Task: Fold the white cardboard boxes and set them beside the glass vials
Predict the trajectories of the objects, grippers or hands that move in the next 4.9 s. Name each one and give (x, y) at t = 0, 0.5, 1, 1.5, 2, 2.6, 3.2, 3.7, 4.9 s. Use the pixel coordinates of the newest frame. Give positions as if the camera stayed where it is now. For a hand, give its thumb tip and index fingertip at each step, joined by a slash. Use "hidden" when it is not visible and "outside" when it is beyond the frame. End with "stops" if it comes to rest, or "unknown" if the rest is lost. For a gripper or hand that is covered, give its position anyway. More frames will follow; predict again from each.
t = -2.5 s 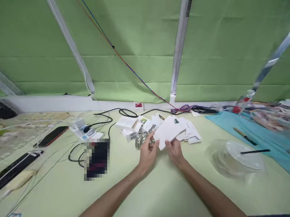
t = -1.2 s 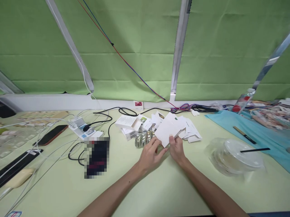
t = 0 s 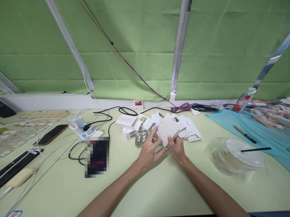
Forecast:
plain white folding cardboard insert: (168, 130) (167, 131) (167, 131) (166, 131) (166, 131) (167, 134) (168, 135) (169, 135) (171, 136)
left hand: (165, 147)/(163, 147) (165, 147)/(163, 147) (165, 147)/(163, 147) (165, 147)/(164, 146) (165, 148)/(164, 146) (167, 151)/(165, 149) (169, 152)/(168, 148) (168, 152)/(166, 149) (169, 154)/(165, 148)
right hand: (167, 136)/(167, 141) (167, 137)/(168, 143) (167, 137)/(167, 142) (166, 138)/(167, 143) (165, 139)/(164, 135) (166, 142)/(171, 121) (165, 141)/(168, 122) (165, 141)/(170, 121) (167, 137)/(170, 120)

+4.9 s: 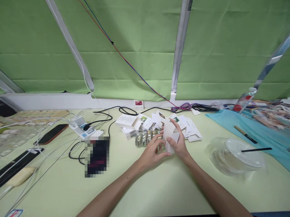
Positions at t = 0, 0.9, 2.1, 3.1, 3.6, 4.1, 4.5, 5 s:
plain white folding cardboard insert: (171, 136) (172, 135) (170, 135) (169, 134) (174, 103) (173, 101) (175, 100) (176, 99)
small white printed cardboard box: (128, 122) (128, 122) (127, 122) (140, 112) (148, 110) (152, 114) (154, 115) (157, 116)
left hand: (169, 154)/(165, 148) (160, 143)/(161, 140) (137, 131)/(139, 122) (143, 119)/(143, 108) (153, 122)/(149, 101) (156, 124)/(156, 106) (156, 125)/(159, 105) (158, 127)/(161, 105)
right hand: (167, 137)/(170, 119) (168, 134)/(169, 122) (166, 135)/(169, 121) (164, 131)/(167, 119) (172, 98)/(170, 94) (177, 92)/(166, 93) (179, 89)/(172, 91) (181, 87)/(172, 91)

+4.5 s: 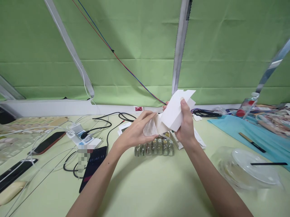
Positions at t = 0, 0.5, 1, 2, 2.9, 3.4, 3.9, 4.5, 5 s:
plain white folding cardboard insert: (177, 110) (178, 108) (175, 109) (170, 110) (167, 113) (167, 114) (166, 114) stops
small white printed cardboard box: (155, 125) (158, 127) (159, 129) (157, 132) (158, 134) (158, 135) (158, 134) (156, 134) (154, 134)
left hand: (157, 135)/(160, 113) (159, 138)/(162, 114) stops
right hand: (181, 98)/(173, 99) (183, 97)/(174, 100) (180, 99)/(171, 100) (168, 108)/(166, 97) (165, 114)/(166, 97) (163, 115)/(166, 97) (162, 119)/(167, 96) (161, 120)/(168, 99) (158, 123)/(165, 102)

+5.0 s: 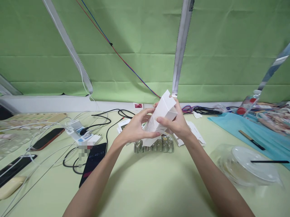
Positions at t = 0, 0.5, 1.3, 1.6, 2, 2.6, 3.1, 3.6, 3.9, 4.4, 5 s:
plain white folding cardboard insert: (164, 112) (163, 112) (162, 115) (162, 115) (160, 117) (158, 117) (158, 118) (156, 118) (155, 119) (154, 121) (154, 122)
left hand: (160, 135)/(159, 111) (158, 133)/(157, 114) (155, 137)/(155, 116) (155, 136)/(157, 114) (155, 135)/(156, 113) (157, 134)/(156, 112) (157, 133)/(156, 114) (157, 134)/(156, 114) (157, 135)/(156, 113) stops
right hand: (158, 119)/(165, 98) (157, 121)/(164, 95) (163, 124)/(164, 98) (162, 122)/(164, 99) (158, 124)/(161, 103) (156, 126)/(159, 104) (156, 126)/(162, 104) (156, 127)/(158, 103) (156, 127)/(156, 102) (154, 129)/(152, 104) (155, 129)/(151, 105)

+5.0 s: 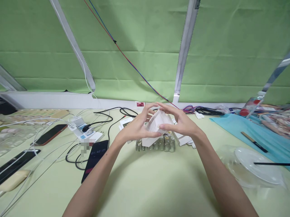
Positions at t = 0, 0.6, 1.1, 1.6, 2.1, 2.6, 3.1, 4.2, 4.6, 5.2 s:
left hand: (161, 135)/(159, 106) (161, 136)/(161, 117) (161, 134)/(159, 116) (161, 134)/(158, 115) (161, 134)/(158, 116) (161, 134)/(157, 118) stops
right hand: (159, 128)/(155, 103) (158, 130)/(153, 107) (157, 129)/(154, 105) (158, 128)/(155, 104) (158, 127)/(155, 104) (159, 125)/(156, 105) (161, 118)/(158, 106) (162, 115)/(160, 105) (163, 115)/(160, 106) (162, 119)/(159, 107)

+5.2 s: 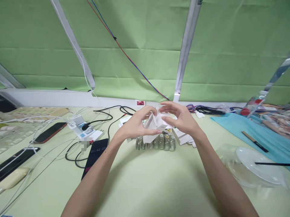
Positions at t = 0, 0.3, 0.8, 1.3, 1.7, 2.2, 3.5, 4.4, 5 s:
small white printed cardboard box: (156, 124) (157, 124) (157, 124) (157, 124) (157, 123) (155, 122) (157, 117) (158, 117) (157, 122)
left hand: (161, 132)/(157, 117) (161, 132)/(157, 118) (161, 132)/(157, 118) (160, 132)/(156, 119) (160, 132)/(156, 119) (158, 129)/(153, 116) (157, 125)/(152, 113) (155, 118)/(153, 107) (146, 124)/(150, 107)
right hand: (162, 118)/(159, 105) (162, 118)/(159, 105) (163, 119)/(158, 106) (164, 120)/(158, 107) (164, 119)/(159, 107) (160, 115)/(160, 106) (162, 113)/(164, 101) (163, 114)/(165, 102) (164, 114)/(163, 107)

